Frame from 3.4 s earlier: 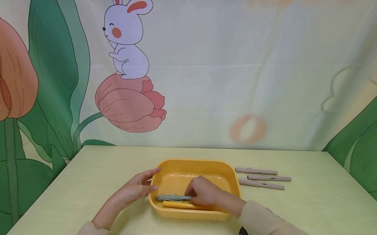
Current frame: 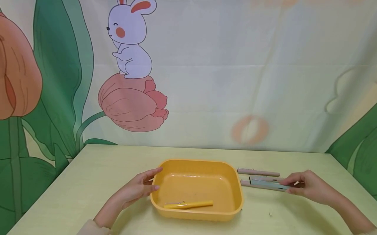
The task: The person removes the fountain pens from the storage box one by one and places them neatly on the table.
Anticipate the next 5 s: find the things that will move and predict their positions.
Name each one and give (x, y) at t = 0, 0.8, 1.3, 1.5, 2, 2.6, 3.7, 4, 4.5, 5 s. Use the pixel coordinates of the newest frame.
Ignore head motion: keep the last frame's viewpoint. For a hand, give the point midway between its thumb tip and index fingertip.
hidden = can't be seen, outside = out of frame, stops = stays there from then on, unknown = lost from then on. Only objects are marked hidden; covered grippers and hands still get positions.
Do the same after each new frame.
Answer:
gray-green fountain pen: (274, 187) (280, 194) stops
right hand: (276, 183) (280, 190) (278, 191) (279, 192) (279, 192) (280, 192) (276, 187) (264, 182) (238, 177) (215, 180)

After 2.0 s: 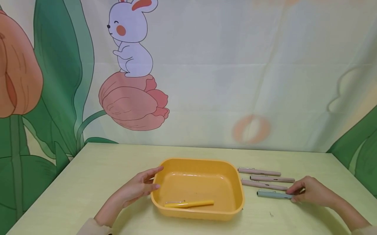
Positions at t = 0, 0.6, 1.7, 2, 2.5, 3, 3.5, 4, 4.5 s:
right hand: (280, 191) (281, 191) (277, 186) (265, 182) (239, 176) (215, 179) (201, 187) (194, 193) (194, 198)

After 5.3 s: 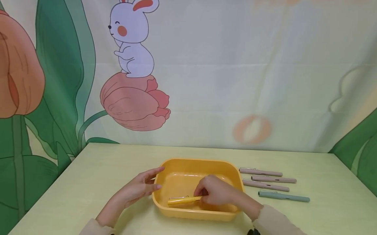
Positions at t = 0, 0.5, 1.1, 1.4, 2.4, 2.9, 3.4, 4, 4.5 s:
yellow fountain pen: (192, 199) (203, 190) (226, 188) (237, 187) (269, 191) (274, 199) (272, 203) (272, 204) (272, 207)
right hand: (198, 192) (209, 186) (229, 185) (238, 185) (267, 188) (272, 195) (270, 198) (269, 200) (268, 202)

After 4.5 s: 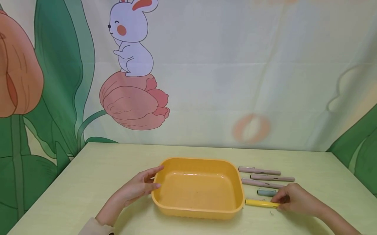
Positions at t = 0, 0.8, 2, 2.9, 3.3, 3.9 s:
right hand: (266, 200) (266, 201) (249, 186) (207, 190) (203, 196) (204, 201)

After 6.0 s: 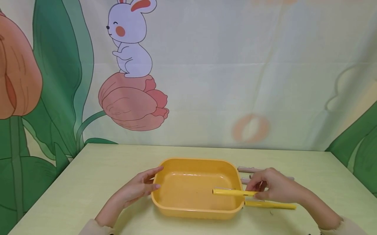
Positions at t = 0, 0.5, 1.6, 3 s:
yellow fountain pen: (238, 193) (255, 196) (284, 212) hidden
right hand: (245, 190) (260, 193) (286, 207) unknown

